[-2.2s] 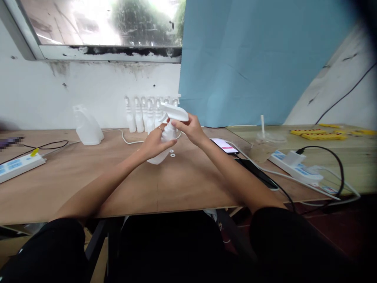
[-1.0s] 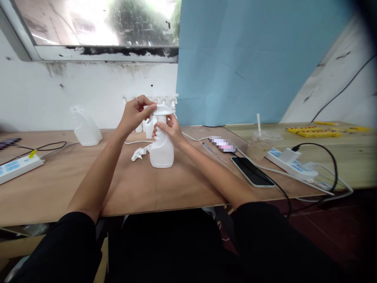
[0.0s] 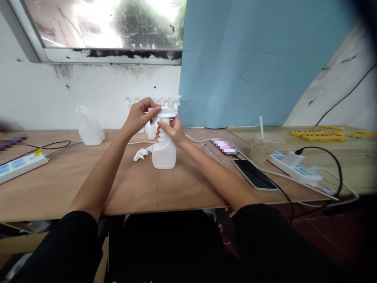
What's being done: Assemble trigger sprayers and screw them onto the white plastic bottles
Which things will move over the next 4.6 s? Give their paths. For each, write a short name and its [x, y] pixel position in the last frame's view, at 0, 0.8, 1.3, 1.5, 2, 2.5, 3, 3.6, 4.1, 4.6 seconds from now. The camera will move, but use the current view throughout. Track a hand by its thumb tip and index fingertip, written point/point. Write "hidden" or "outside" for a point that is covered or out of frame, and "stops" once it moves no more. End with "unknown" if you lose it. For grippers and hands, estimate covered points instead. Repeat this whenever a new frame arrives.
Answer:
white plastic bottle: [164, 151] [166, 151] [141, 118] [136, 121] [143, 128] stops
white trigger sprayer: [166, 112] [165, 113] [129, 85] [126, 97] [140, 103] stops
white trigger sprayer: [140, 154] [140, 154] [140, 154] [140, 154] [140, 154] [140, 154] [142, 155] [168, 163] [162, 159] [161, 163]
small white washer: [172, 156] [172, 156] [172, 156] [172, 156] [172, 156] [172, 156] [172, 156] [172, 154] [172, 153] [163, 157]
left hand: [161, 109]/[156, 112] [153, 155]/[156, 150] [142, 124]/[136, 121] [139, 126]/[134, 123] [146, 125]/[141, 129] [144, 125]/[141, 127] [149, 148]/[143, 147] [160, 168]/[168, 164] [162, 160]/[158, 160] [161, 159]/[161, 156]
right hand: [157, 122]/[162, 118] [160, 129]/[153, 123] [172, 134]/[171, 133] [173, 150]/[173, 148] [172, 155]/[170, 152] [172, 155]/[170, 153] [173, 155]/[171, 155] [172, 156]/[172, 156] [172, 152]/[172, 153] [165, 162]/[161, 158]

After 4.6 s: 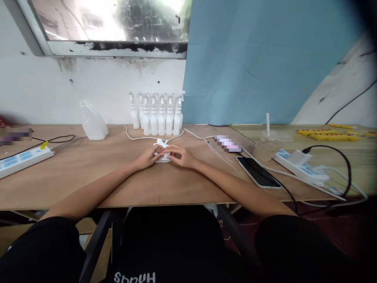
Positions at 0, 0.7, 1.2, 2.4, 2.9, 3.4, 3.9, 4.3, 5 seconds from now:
thin translucent dip tube: [221, 155] [221, 155] [221, 155] [221, 155] [216, 154] [204, 124] [182, 124] [173, 128] [170, 133]
left hand: [163, 154]/[164, 151] [165, 162]/[165, 156] [165, 164]/[165, 156] [166, 164]/[167, 154] [166, 164]/[167, 152] [167, 164]/[169, 154] [169, 166]/[171, 156] stops
right hand: [168, 158]/[164, 154] [167, 161]/[167, 157] [167, 163]/[165, 156] [211, 150]/[210, 147] [206, 143]/[207, 141] [187, 129]/[186, 130] [174, 142]/[173, 148] [170, 148]/[171, 151] [167, 154]/[169, 157]

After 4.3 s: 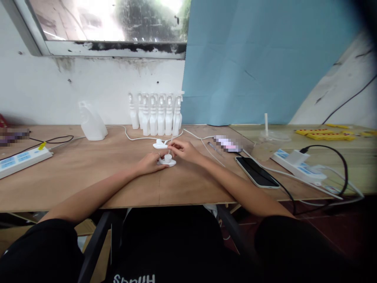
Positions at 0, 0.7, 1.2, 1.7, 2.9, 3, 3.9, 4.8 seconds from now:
white trigger sprayer: [168, 161] [167, 162] [165, 164] [179, 145] [224, 107] [222, 107] [210, 110] [168, 106]
white plastic bottle: [94, 124] [94, 124] [94, 124] [98, 126] [130, 138] [130, 138] [137, 140] [168, 148]
thin translucent dip tube: [173, 129] [170, 134] [170, 136] [194, 119] [190, 121] [189, 122] [182, 127] hidden
left hand: [168, 166]/[170, 157] [168, 167]/[169, 157] [162, 153]/[157, 145] [118, 118]/[106, 114] [142, 144]/[143, 132] [141, 144]/[143, 132] [148, 147]/[150, 137] [155, 114]/[152, 115]
right hand: [169, 148]/[170, 151] [167, 154]/[169, 157] [170, 162]/[162, 159] [179, 147]/[176, 138] [221, 111]/[209, 112] [220, 112]/[207, 111] [206, 115]/[200, 117] [169, 111]/[165, 116]

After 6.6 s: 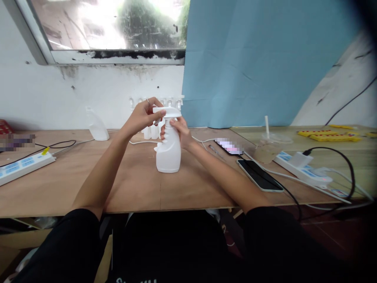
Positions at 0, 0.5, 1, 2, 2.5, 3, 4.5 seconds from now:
white trigger sprayer: [168, 112] [169, 112] [169, 113] [173, 113] [134, 87] [128, 101] [136, 104]
white plastic bottle: [168, 153] [169, 153] [169, 154] [171, 154] [143, 125] [137, 126] [139, 129]
small white washer: [177, 152] [177, 152] [177, 152] [177, 152] [177, 152] [177, 152] [194, 142]
left hand: [166, 113]/[163, 112] [167, 114]/[163, 113] [166, 114]/[162, 113] [157, 155]/[164, 150] [139, 132]/[136, 127] [139, 126]/[133, 128] [154, 147]/[150, 141]
right hand: [167, 119]/[168, 115] [170, 119]/[167, 119] [173, 119]/[166, 122] [166, 129]/[163, 127] [170, 137]/[168, 133] [177, 154]/[174, 153] [192, 142]/[192, 144]

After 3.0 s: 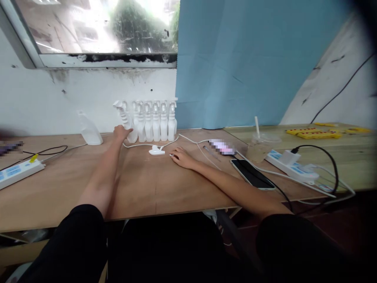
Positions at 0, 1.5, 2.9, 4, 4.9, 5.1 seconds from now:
white trigger sprayer: [120, 105] [128, 108] stops
white trigger sprayer: [157, 151] [147, 147] [162, 162] stops
small white washer: [171, 155] [187, 144] [162, 161] [163, 160] hidden hidden
left hand: [132, 130]/[127, 132] [149, 150]/[144, 144] [166, 167]/[159, 158] [164, 168]/[163, 160] [164, 167]/[162, 162] [165, 166]/[163, 159]
right hand: [171, 157]/[169, 156] [186, 144]/[186, 146] [165, 164]/[159, 160] [164, 165]/[163, 160] stops

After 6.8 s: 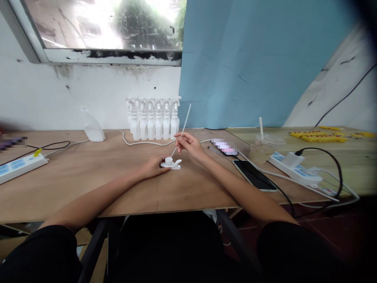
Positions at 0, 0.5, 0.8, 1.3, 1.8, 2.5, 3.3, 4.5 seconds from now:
white trigger sprayer: [170, 164] [171, 164] [171, 164] [170, 164] [170, 164] [167, 159] [175, 149] [191, 135]
white plastic bottle: [94, 128] [94, 128] [94, 128] [94, 128] [94, 128] [94, 128] [115, 126] [127, 144]
thin translucent dip tube: [184, 129] [183, 129] [185, 129] [171, 137] [164, 142] [134, 148] [147, 142] [168, 139]
left hand: [171, 169]/[171, 164] [170, 169]/[171, 163] [170, 169]/[171, 163] [170, 169]/[171, 162] [170, 169]/[167, 164] [117, 131]/[109, 124] [120, 125]/[113, 112] [146, 149]/[150, 139]
right hand: [179, 139]/[175, 137] [178, 139]/[174, 137] [179, 138]/[174, 136] [169, 154]/[171, 156] [167, 158]/[170, 160] [169, 164]/[169, 160] [176, 150]/[177, 146] [192, 135]/[196, 135]

